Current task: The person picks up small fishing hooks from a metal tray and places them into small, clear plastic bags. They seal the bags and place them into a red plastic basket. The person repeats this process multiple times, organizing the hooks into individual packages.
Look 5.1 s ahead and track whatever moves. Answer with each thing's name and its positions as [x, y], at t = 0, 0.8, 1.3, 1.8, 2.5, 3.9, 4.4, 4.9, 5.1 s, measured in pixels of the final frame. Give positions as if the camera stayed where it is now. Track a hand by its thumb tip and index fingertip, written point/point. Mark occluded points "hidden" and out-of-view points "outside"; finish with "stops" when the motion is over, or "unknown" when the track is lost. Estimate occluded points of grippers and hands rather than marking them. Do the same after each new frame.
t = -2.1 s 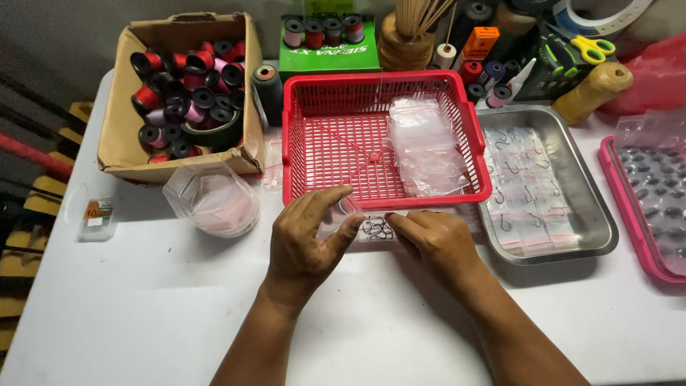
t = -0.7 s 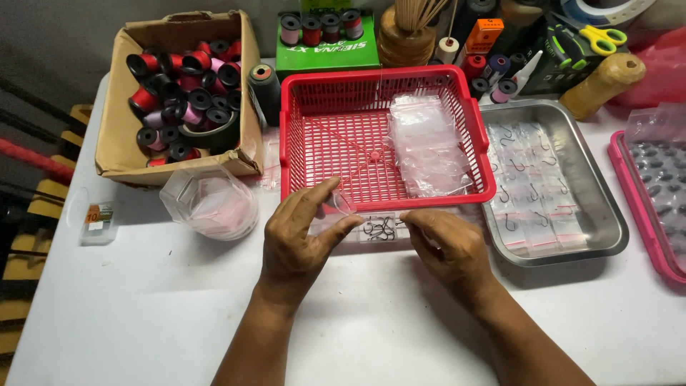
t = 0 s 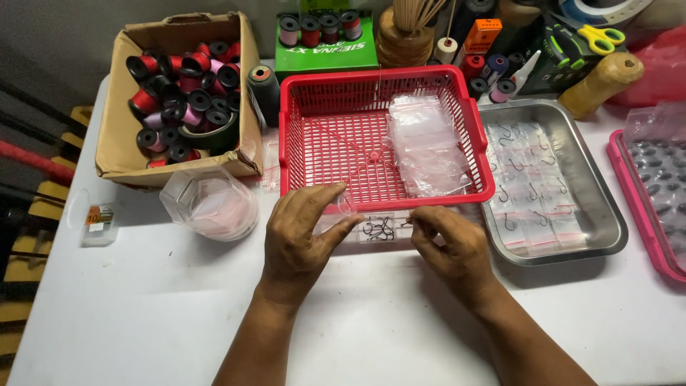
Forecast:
small clear zip bag: [338, 212] [338, 213] [338, 213] [338, 213] [342, 213] [387, 237] [384, 236] [402, 222] [402, 221]
small black fishing hook: [406, 222] [405, 218] [406, 217] [410, 215] [421, 210] [399, 234] [391, 235] [400, 222] [401, 220]
left hand: [360, 216]/[344, 183] [363, 218]/[348, 187] [363, 219]/[348, 187] [363, 219]/[350, 188] [366, 220]/[349, 183] [404, 248]/[393, 218] [402, 250]/[393, 212] [391, 234]/[390, 235] [389, 234]/[388, 236]
right hand: [413, 219]/[410, 217] [411, 221]/[413, 222] [418, 220]/[415, 218] [419, 220]/[416, 217] [432, 214]/[429, 208] [410, 232]/[398, 236] [399, 245]/[389, 241] [420, 236]/[410, 225] [422, 234]/[411, 222]

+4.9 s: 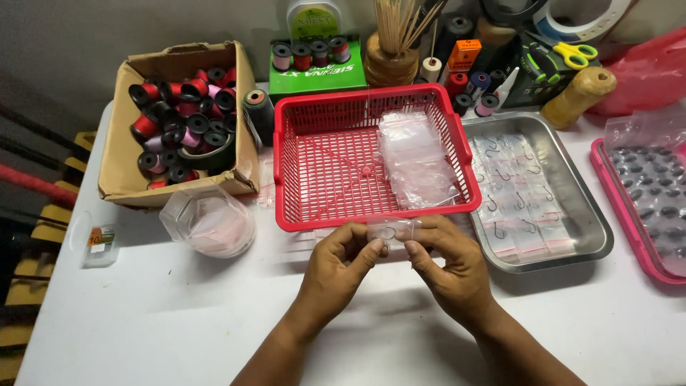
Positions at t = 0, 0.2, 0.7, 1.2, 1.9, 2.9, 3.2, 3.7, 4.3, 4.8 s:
left hand: [381, 245]/[381, 245] [379, 244]/[379, 246] [377, 243]/[380, 246] [377, 241]/[382, 243] [376, 239]/[383, 240] [384, 245]/[387, 243] [388, 248]/[393, 243] [389, 250]/[389, 242] [383, 245]/[377, 240] [383, 244]/[382, 230]

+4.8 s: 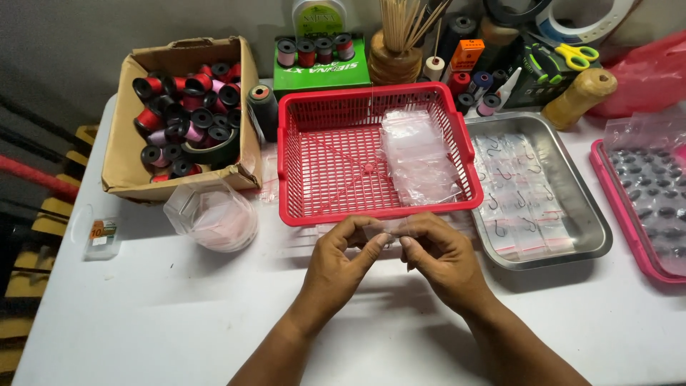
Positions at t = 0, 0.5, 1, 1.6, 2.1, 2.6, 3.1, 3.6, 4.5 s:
small clear zip bag: [390, 229] [394, 228] [386, 234] [390, 238] [391, 243] [395, 243] [393, 243] [389, 238] [395, 246]
left hand: [387, 238]/[385, 226] [386, 238]/[388, 229] [392, 246]/[387, 223] [388, 241]/[392, 235] [390, 245]/[394, 238] [394, 248]/[396, 243] [389, 247]/[392, 244] [394, 246]/[390, 227] [395, 244]/[396, 246]
right hand: [403, 239]/[393, 234] [408, 235]/[413, 213] [402, 240]/[402, 238] [403, 243]/[403, 238] [401, 249]/[401, 237] [401, 247]/[403, 245] [410, 246]/[413, 243] [399, 248]/[393, 226] [400, 250]/[405, 244]

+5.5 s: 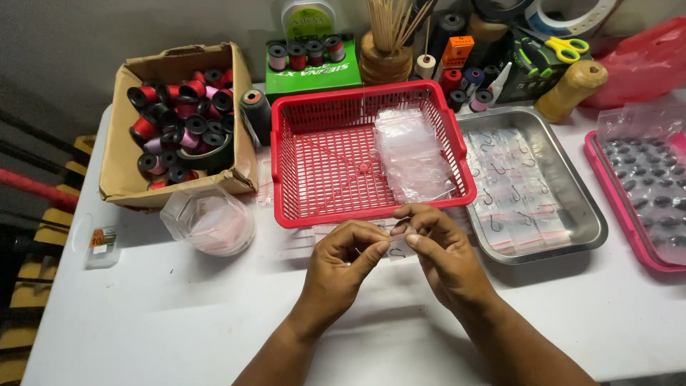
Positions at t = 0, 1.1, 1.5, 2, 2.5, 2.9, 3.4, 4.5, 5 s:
small clear zip bag: [398, 242] [394, 243] [394, 245] [395, 241] [402, 238] [398, 239] [402, 244] [643, 219] [578, 201]
left hand: [386, 245]/[385, 247] [388, 247]/[388, 246] [391, 248]/[389, 245] [397, 255]/[391, 241] [399, 253]/[395, 254] [395, 252]/[394, 255] [404, 261]/[403, 254] [431, 294]/[425, 294] [431, 292]/[426, 292]
right hand: [410, 239]/[415, 235] [402, 244]/[405, 239] [401, 244]/[406, 241] [409, 235]/[405, 233] [420, 228]/[416, 228] [416, 230]/[414, 230] [405, 240]/[402, 239] [671, 225]/[674, 215] [598, 207]/[596, 198]

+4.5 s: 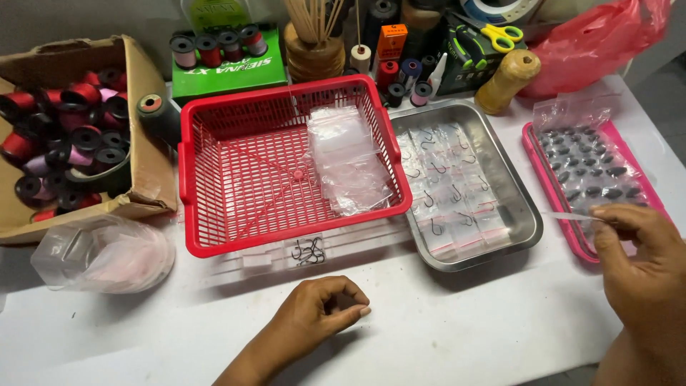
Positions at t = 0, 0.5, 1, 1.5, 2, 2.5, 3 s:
small clear zip bag: [572, 217] [513, 200] [495, 217] [487, 219] [488, 220] [469, 224] hidden
right hand: [598, 222]/[600, 213] [531, 205]/[530, 196] [509, 234]/[504, 226] [500, 235]/[508, 241] [492, 216]/[521, 231] [464, 240]/[481, 250] [459, 236]/[477, 241]

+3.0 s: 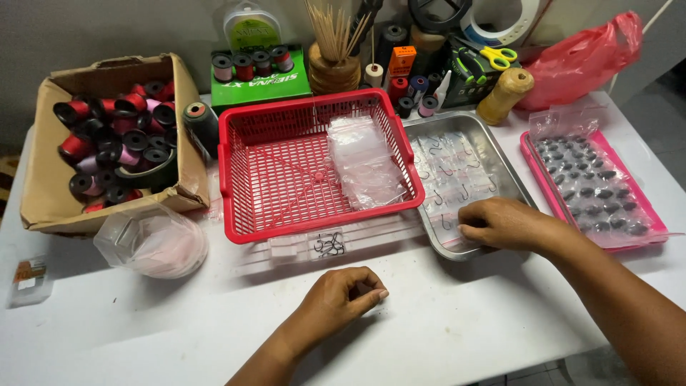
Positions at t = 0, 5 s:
right hand: [466, 229]/[483, 233] [466, 162]/[457, 135]

